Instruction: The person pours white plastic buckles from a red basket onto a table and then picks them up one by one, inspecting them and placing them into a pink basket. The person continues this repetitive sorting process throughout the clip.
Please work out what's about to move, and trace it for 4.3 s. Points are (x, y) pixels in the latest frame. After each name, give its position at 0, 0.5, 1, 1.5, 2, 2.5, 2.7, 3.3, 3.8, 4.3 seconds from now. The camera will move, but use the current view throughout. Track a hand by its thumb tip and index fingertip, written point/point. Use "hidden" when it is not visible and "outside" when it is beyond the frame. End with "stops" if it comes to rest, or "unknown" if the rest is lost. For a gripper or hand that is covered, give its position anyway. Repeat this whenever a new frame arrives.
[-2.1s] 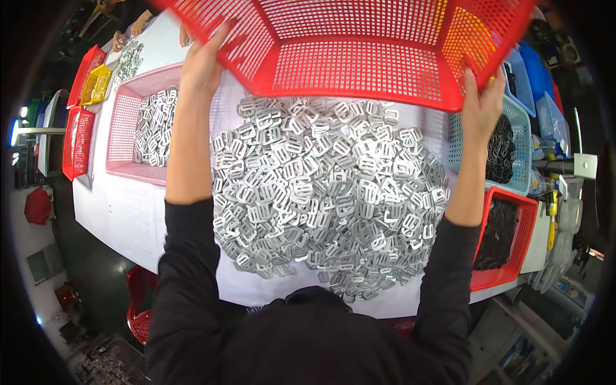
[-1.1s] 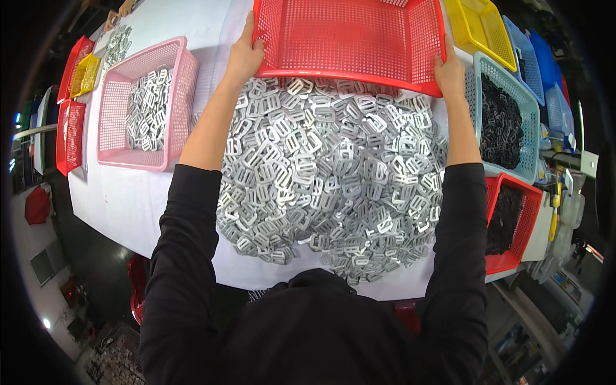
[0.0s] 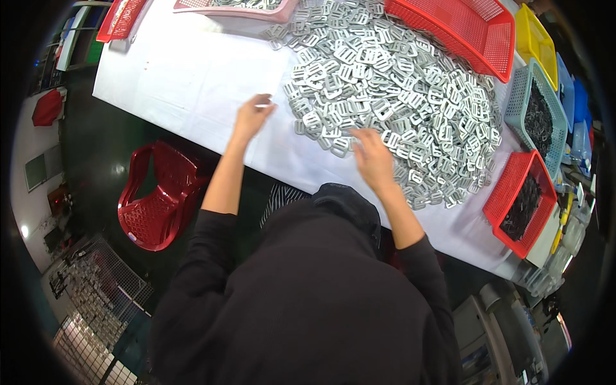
stack of white buckles: hidden (295, 84) (288, 88) (316, 73) (303, 55) (264, 102) (261, 103) (277, 96) (283, 100) (286, 105)
small bunch of white buckles: hidden hidden (301, 100) (336, 83) (460, 18) hidden hidden hidden hidden hidden
left hand: (274, 107)/(268, 96) (299, 92)/(293, 80) (286, 85)/(291, 86) (318, 67)/(322, 68) (299, 51)/(302, 52) (257, 94)/(267, 94) (258, 97)/(267, 96) (275, 89)/(285, 87) (281, 91)/(294, 92) (283, 86)/(300, 95)
right hand: (357, 146)/(353, 131) (314, 101)/(304, 92) (304, 110)/(312, 98) (334, 91)/(347, 77) (455, 19)/(467, 22) (294, 97)/(299, 90) (284, 104)/(290, 90) (310, 86)/(323, 75) (345, 93)/(340, 76) (331, 101)/(335, 84)

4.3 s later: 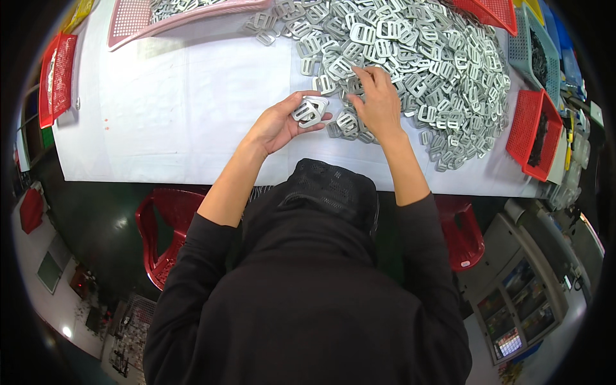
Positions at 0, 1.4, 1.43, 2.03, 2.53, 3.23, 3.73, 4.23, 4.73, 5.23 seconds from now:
stack of white buckles: (310, 112) (360, 63) (357, 63) (313, 111) (306, 111) (310, 103) (292, 113) (303, 115) (309, 109) (327, 104)
left hand: (298, 90)/(320, 95) (353, 51)/(361, 49) (348, 53)/(357, 51) (304, 102)/(316, 97) (296, 102)/(310, 97) (300, 92)/(313, 87) (292, 110)/(297, 99) (296, 108)/(307, 98) (296, 101)/(312, 93) (311, 93)/(330, 84)
right hand: (356, 91)/(357, 70) outside outside (351, 89)/(364, 85) (330, 70)/(339, 65) (346, 84)/(343, 86) (321, 93)/(341, 92) (311, 107)/(309, 93) (321, 100)/(315, 90) (336, 102)/(334, 83)

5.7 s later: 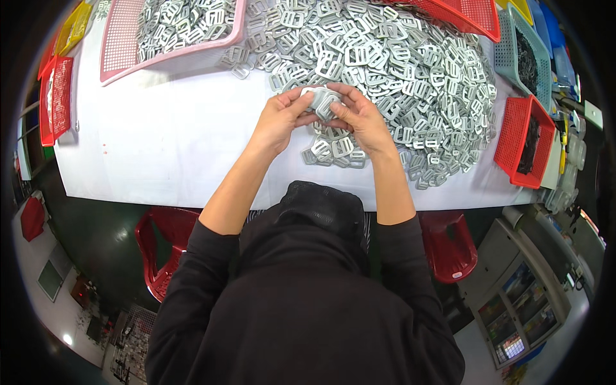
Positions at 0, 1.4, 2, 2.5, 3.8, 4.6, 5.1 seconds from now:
stack of white buckles: (321, 102) (301, 135) (287, 152) (282, 157) (268, 159) (281, 163) (274, 162)
left hand: (310, 92)/(319, 89) (284, 115)/(306, 116) (279, 143)/(292, 137) (269, 146)/(284, 140) (269, 156)/(276, 142) (275, 158)/(285, 147) (264, 150)/(279, 146)
right hand: (332, 103)/(329, 90) (299, 129)/(298, 119) (314, 153)/(330, 138) (302, 147)/(305, 141) (302, 142)/(307, 138) (298, 158)/(294, 150) (293, 164)/(288, 153)

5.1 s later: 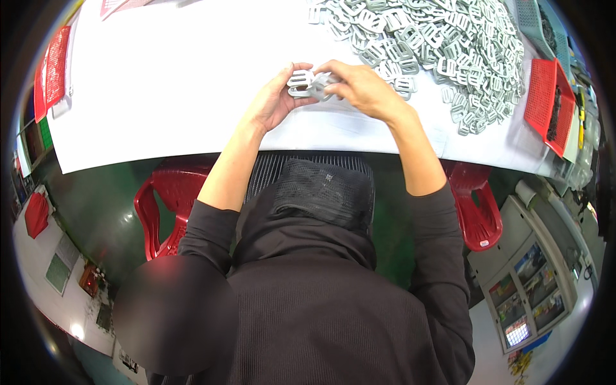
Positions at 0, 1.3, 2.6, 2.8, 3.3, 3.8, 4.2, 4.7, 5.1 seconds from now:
stack of white buckles: (305, 84) (316, 84) outside outside (291, 51) (332, 73) (333, 74) (339, 73) (328, 83)
left hand: (294, 67)/(311, 67) (316, 73)/(325, 67) outside outside (290, 41)/(297, 37) (320, 65)/(326, 58) (330, 68)/(332, 58) (341, 73)/(340, 60) (337, 77)/(341, 73)
right hand: (329, 86)/(322, 73) (363, 77)/(378, 64) outside unknown

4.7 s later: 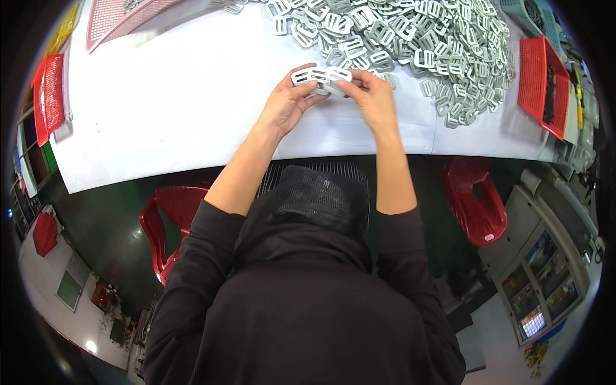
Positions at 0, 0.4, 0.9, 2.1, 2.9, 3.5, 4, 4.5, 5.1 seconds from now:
stack of white buckles: (312, 80) (301, 91) (306, 97) (314, 79) (309, 81) (338, 31) (263, 5) (288, 79) (308, 98)
left hand: (312, 80)/(312, 67) (309, 85)/(314, 80) (295, 76)/(314, 78) (318, 70)/(324, 62) (292, 62)/(315, 60) (324, 32)/(333, 14) outside (286, 67)/(293, 60) (309, 86)/(312, 77)
right hand: (339, 82)/(342, 76) (323, 91)/(323, 77) (314, 97)/(311, 83) (369, 71)/(356, 67) (339, 85)/(346, 87) (355, 26)/(339, 18) unknown

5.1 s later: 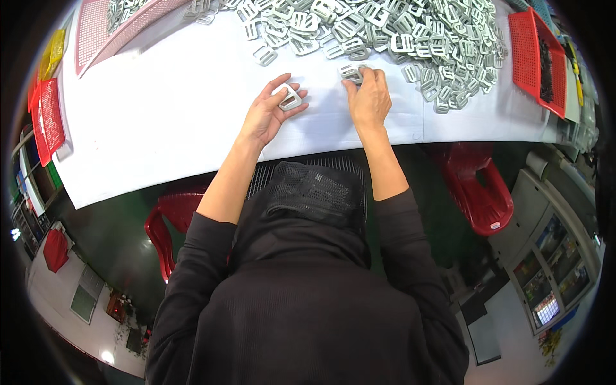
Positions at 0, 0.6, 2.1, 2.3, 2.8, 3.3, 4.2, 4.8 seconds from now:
stack of white buckles: (287, 97) (301, 90) (266, 87) (265, 83) (254, 79) (232, 91) (238, 80) (251, 82)
left hand: (285, 85)/(289, 76) (303, 83)/(308, 69) (261, 76)/(274, 66) (257, 75)/(266, 63) (248, 70)/(258, 60) (227, 82)/(235, 72) (238, 71)/(243, 62) (237, 56)/(264, 57)
right hand: (348, 81)/(360, 72) (371, 75)/(359, 68) (278, 69)/(281, 65) (302, 30)/(304, 20) (270, 71)/(279, 63) (268, 58)/(254, 56) (292, 57)/(306, 45) (250, 65)/(254, 61)

